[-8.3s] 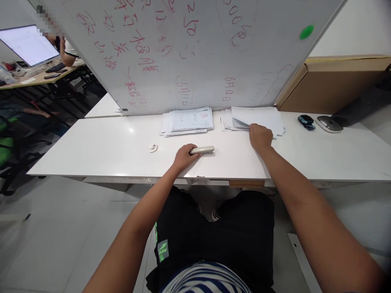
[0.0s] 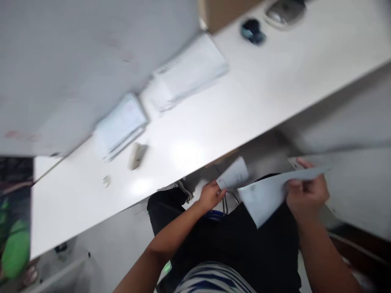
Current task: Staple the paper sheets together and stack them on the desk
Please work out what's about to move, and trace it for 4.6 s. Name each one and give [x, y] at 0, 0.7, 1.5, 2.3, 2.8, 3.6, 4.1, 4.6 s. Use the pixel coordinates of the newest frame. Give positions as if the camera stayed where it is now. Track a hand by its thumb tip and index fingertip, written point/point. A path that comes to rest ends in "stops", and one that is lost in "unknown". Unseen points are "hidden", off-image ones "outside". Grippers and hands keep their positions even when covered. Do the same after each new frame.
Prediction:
pale blue test report sheets: hidden [145, 233] [162, 162] [110, 176] [105, 186] [129, 171] [124, 180] [183, 164]
left hand: [224, 192]/[225, 189] [84, 275]/[92, 244] unknown

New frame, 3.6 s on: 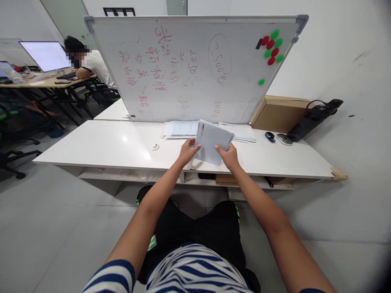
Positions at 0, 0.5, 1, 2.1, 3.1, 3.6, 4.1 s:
cream stapler: hidden hidden [191, 144] [192, 155] stops
pale blue test report sheets: [212, 142] [209, 144] [225, 160] [205, 176] stops
left hand: [201, 146]/[197, 141] [205, 148]/[203, 146] [193, 147]/[190, 141] [198, 146]/[196, 144] [198, 148]/[196, 144] unknown
right hand: [217, 146]/[220, 141] [218, 147]/[220, 140] [238, 167]/[236, 166] [216, 169]/[217, 173] [218, 167]/[218, 169] stops

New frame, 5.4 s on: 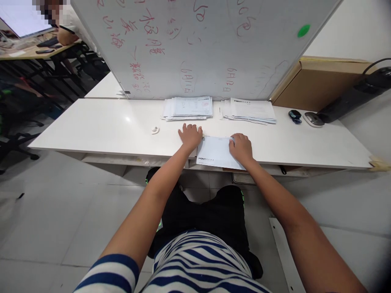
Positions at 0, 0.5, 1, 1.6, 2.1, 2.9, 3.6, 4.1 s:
left hand: [199, 127]/[197, 128] [197, 122]/[196, 123] [192, 136]/[190, 133] [190, 136]/[190, 132] [190, 136]/[190, 133] [187, 136]/[186, 135] [188, 136]/[187, 135] [192, 133]/[192, 130]

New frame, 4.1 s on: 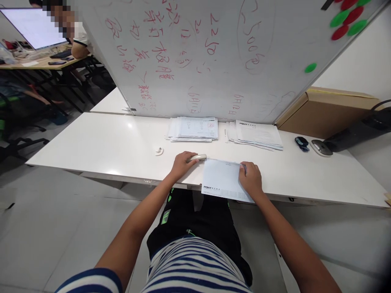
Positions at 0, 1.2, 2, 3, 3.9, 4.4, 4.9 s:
pale blue test report sheets: [225, 180] [195, 127] stops
white paper sheets: hidden [251, 131] [256, 133] [241, 152] [238, 167] stops
left hand: [198, 160]/[198, 155] [198, 159]/[198, 156] [196, 157]/[196, 154] [206, 165]/[205, 161] [222, 160]/[220, 162] stops
right hand: [242, 167]/[240, 165] [206, 114]/[205, 114] [246, 145]/[246, 139] [248, 159]/[245, 156] [249, 165]/[245, 158] [254, 152]/[252, 145] [255, 147]/[253, 144]

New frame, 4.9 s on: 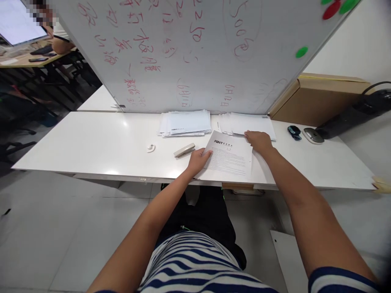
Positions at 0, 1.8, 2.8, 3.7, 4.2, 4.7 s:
white paper sheets: [227, 157] [227, 147] [241, 149] [232, 158] [235, 162] [219, 165]
black and teal smartwatch: [294, 132] hidden [280, 143] stops
left hand: [212, 151]/[212, 154] [209, 151]/[211, 148] [212, 154]/[213, 146] [215, 156]/[215, 156] [201, 150]/[200, 141] [190, 154]/[191, 147]

